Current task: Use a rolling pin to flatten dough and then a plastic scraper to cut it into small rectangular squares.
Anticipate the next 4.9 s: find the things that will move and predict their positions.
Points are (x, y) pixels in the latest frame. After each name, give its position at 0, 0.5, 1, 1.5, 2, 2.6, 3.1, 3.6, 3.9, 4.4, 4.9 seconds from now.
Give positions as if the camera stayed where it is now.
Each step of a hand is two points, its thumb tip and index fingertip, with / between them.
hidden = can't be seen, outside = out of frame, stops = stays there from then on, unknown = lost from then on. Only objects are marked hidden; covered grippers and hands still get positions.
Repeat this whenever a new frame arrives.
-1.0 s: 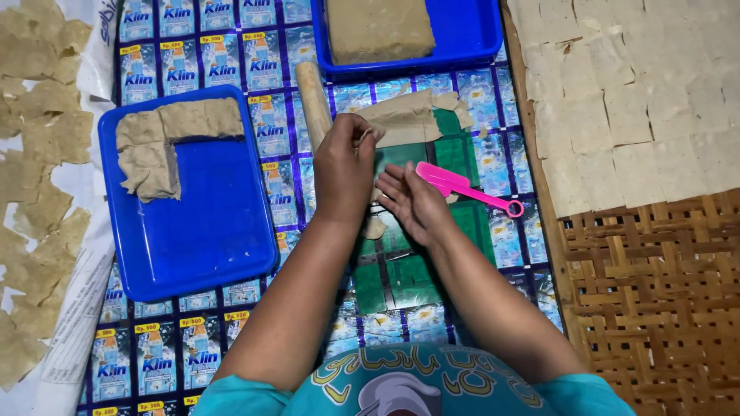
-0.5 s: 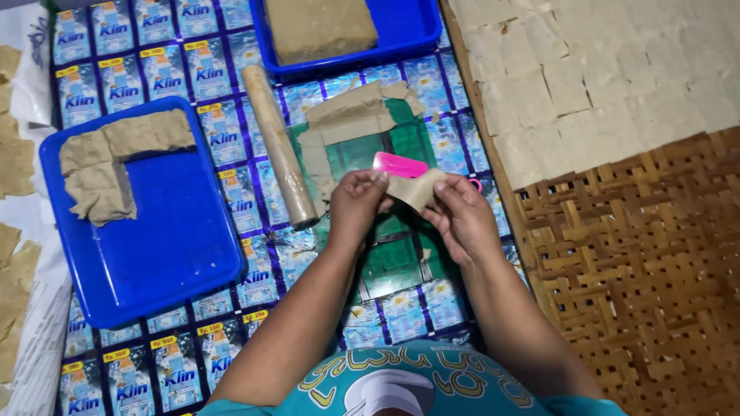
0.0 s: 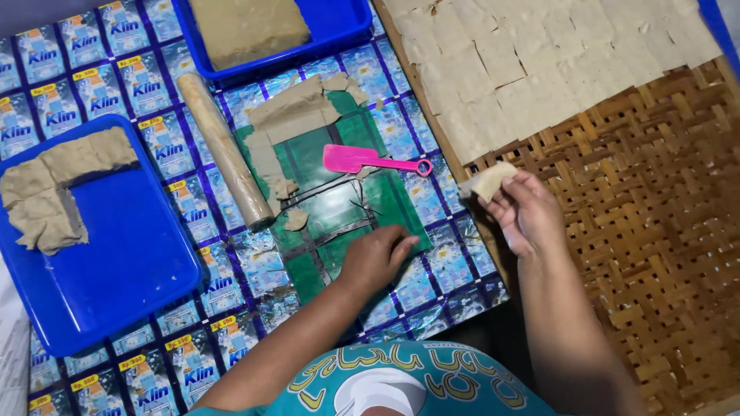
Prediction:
thin dough rectangle: (488, 180) (489, 172) (492, 181) (478, 192) stops
pink plastic scraper: (370, 162) (370, 162) (370, 162) (370, 162) (359, 163) (325, 190) (311, 146) (314, 158) (306, 215) (314, 178) (306, 160)
wooden rolling pin: (224, 151) (224, 151) (224, 151) (224, 151) (224, 151) (204, 156) (199, 155) (195, 158) (195, 157) stops
crumpled dough scrap: (283, 187) (283, 187) (283, 187) (283, 187) (283, 187) (283, 187) (285, 138) (296, 152) (302, 161) stops
left hand: (413, 241)/(405, 240) (413, 260)/(412, 256) (414, 262)/(412, 261) (412, 261)/(409, 260) (345, 235)/(347, 231) (239, 228)/(232, 208) (234, 230)/(229, 211) (231, 231)/(225, 211) stops
right hand: (509, 181)/(511, 175) (504, 195)/(513, 183) (508, 206)/(518, 193) (511, 212)/(527, 201) (382, 180)/(371, 160) (344, 181)/(327, 191) (320, 155)/(316, 154) (351, 172)/(320, 163) (337, 215)/(308, 213) (334, 182)/(320, 176) (319, 167)/(324, 163)

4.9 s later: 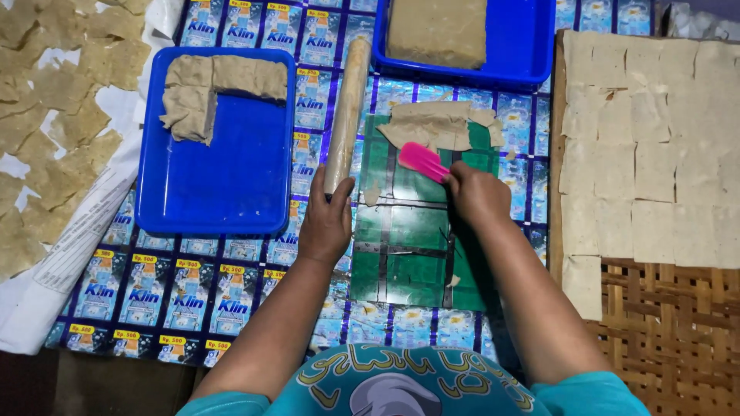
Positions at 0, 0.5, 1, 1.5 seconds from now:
pink plastic scraper: (431, 166) (445, 90) (442, 134) (384, 246)
leftover dough sheet: (428, 125) (429, 133) (424, 149) (424, 146)
left hand: (347, 198)/(353, 179) (398, 129)/(413, 104) (414, 147)/(412, 139) (342, 178)/(320, 143)
right hand: (448, 181)/(452, 179) (461, 119)/(462, 105) (447, 161)/(457, 154) (396, 252)/(395, 224)

